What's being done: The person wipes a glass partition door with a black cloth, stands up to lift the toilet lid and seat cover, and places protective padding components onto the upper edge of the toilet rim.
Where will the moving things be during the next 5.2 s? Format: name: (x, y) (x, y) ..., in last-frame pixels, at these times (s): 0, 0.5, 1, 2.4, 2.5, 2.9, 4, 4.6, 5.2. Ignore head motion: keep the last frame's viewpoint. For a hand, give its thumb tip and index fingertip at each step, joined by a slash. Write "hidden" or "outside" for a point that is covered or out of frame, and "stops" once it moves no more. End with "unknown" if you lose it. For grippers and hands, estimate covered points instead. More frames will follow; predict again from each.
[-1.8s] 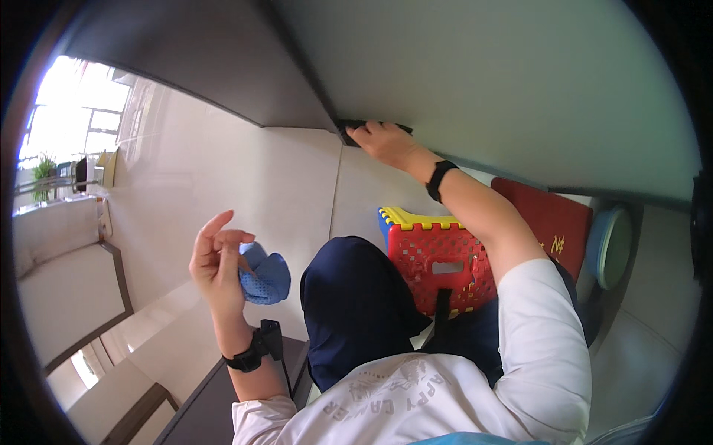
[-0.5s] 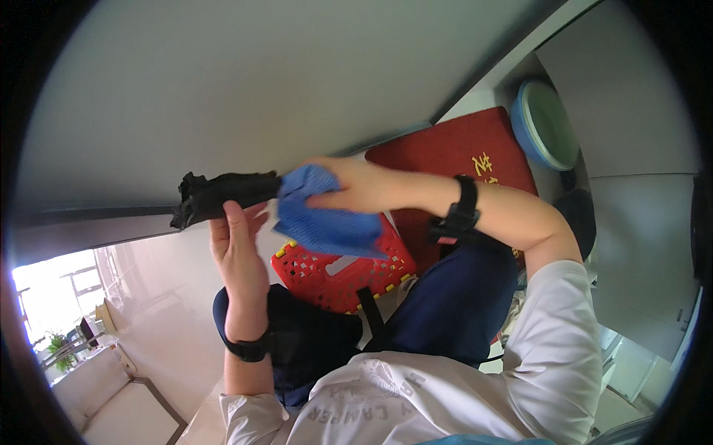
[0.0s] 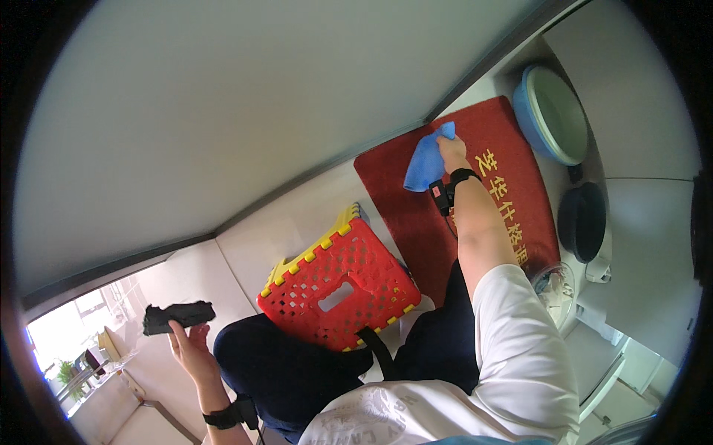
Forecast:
black cloth: (178, 317) (184, 316) (185, 303) (185, 312) stops
blue cloth: (427, 159) (411, 146) (404, 148) (366, 156) (363, 157) (306, 187) (247, 251) (266, 224) (250, 232)
left hand: (170, 323)/(175, 311) (177, 321)/(185, 313) (181, 307)/(189, 302) (183, 315)/(191, 309) (183, 315)/(191, 309) (184, 312)/(192, 306) (185, 320)/(193, 315) (187, 315)/(194, 312) (187, 314)/(195, 312)
right hand: (438, 138)/(440, 139) (422, 127)/(423, 126) (427, 132)/(426, 136) (373, 148)/(379, 147) (369, 152)/(376, 149) (304, 194)/(313, 181) (243, 237)/(247, 229) (250, 224)/(255, 217) (242, 228)/(243, 226)

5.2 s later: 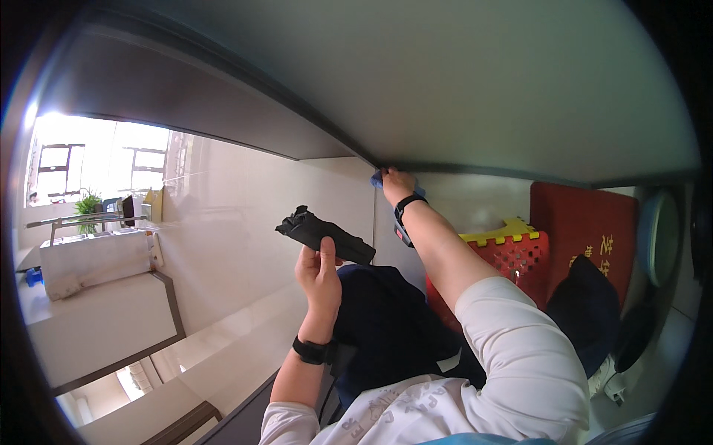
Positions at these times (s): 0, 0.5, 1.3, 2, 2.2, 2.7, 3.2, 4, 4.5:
black cloth: (324, 237) (321, 242) (327, 228) (349, 267) (352, 279) (379, 366) hidden hidden hidden
blue cloth: (392, 181) (429, 177) (575, 194) (583, 226) (553, 250) (540, 373) hidden hidden hidden
left hand: (328, 237)/(334, 238) (325, 240)/(332, 243) (330, 228)/(336, 230) (353, 269)/(347, 282) (360, 282)/(353, 287) (390, 379)/(362, 372) unknown
right hand: (387, 173)/(387, 171) (413, 177)/(418, 174) (587, 201)/(574, 175) (602, 241)/(591, 200) (577, 256)/(567, 223) (569, 364)/(560, 359) unknown

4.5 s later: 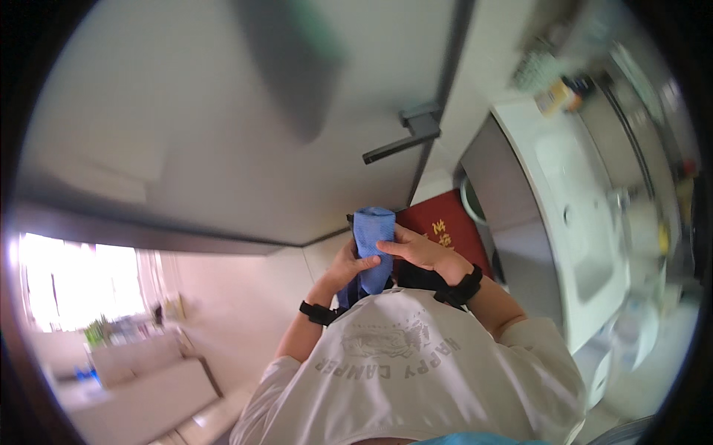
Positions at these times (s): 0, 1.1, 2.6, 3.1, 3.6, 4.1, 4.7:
black cloth: (352, 228) (468, 381) (510, 308) (517, 303) (514, 295) (513, 304) (503, 299)
blue cloth: (374, 245) (464, 366) (499, 302) (506, 298) (502, 290) (501, 299) (487, 302)
left hand: (377, 257)/(373, 235) (464, 362)/(471, 365) (500, 300)/(510, 296) (505, 297)/(514, 291) (502, 288)/(512, 282) (499, 299)/(509, 290) (483, 304)/(497, 290)
right hand: (381, 244)/(371, 227) (337, 298)/(335, 300) (370, 307)/(369, 305) (377, 335)/(375, 332) (383, 355)/(384, 351) (376, 360)/(376, 357) (366, 390)/(368, 386)

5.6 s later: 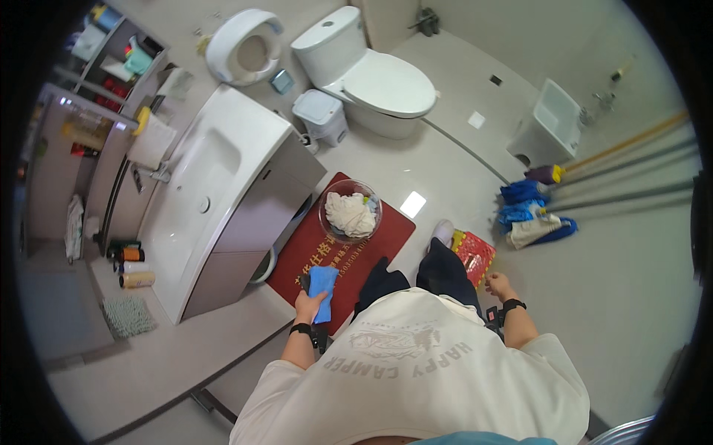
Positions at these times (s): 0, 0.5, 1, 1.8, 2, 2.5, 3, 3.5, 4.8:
black cloth: (305, 284) (300, 180) (225, 148) (235, 161) (236, 146) (229, 153) stops
blue cloth: (322, 290) (320, 181) (245, 141) (255, 150) (256, 136) (252, 142) stops
white toilet lid: (389, 85) (389, 85) (389, 85) (389, 85) (389, 85) (389, 85) (389, 85) (383, 91) (336, 37)
left hand: (326, 293)/(313, 293) (323, 183)/(309, 189) (247, 142)/(222, 155) (246, 159)/(227, 167) (257, 145)/(240, 149) (365, 101)/(362, 105) (377, 104)/(375, 109) (398, 118)/(396, 122) (357, 128)/(356, 130)
right hand: (485, 276)/(483, 280) (502, 231)/(501, 234) (499, 200)/(497, 201) (464, 171)/(463, 173) (458, 149)/(456, 150) (451, 111)/(449, 113) (449, 116)/(445, 118) (426, 123)/(427, 130) (346, 7)/(349, 11)

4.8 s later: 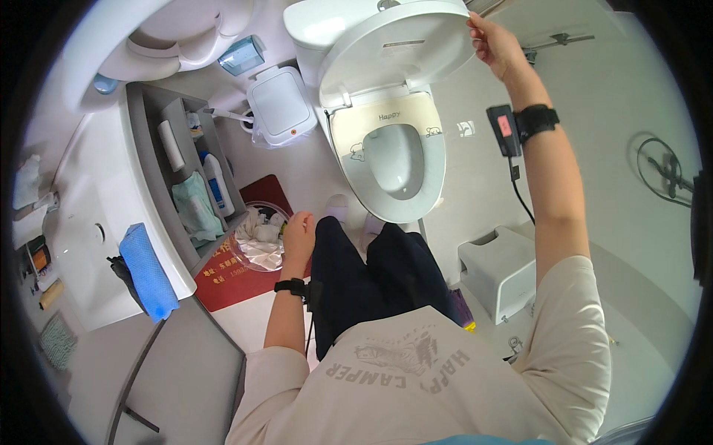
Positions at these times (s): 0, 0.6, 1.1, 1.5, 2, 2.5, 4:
left hand: (311, 217)/(310, 215) (304, 202)/(302, 196) (315, 188)/(313, 183) (320, 147)/(319, 135) (325, 129)/(331, 123) (322, 135)/(321, 134) (332, 139)/(331, 138)
right hand: (470, 18)/(466, 29) (370, 217)/(375, 203) (371, 213)/(372, 212) (385, 217)/(389, 218) (390, 217)/(394, 213) (390, 215)/(394, 212) (334, 125)/(339, 126)

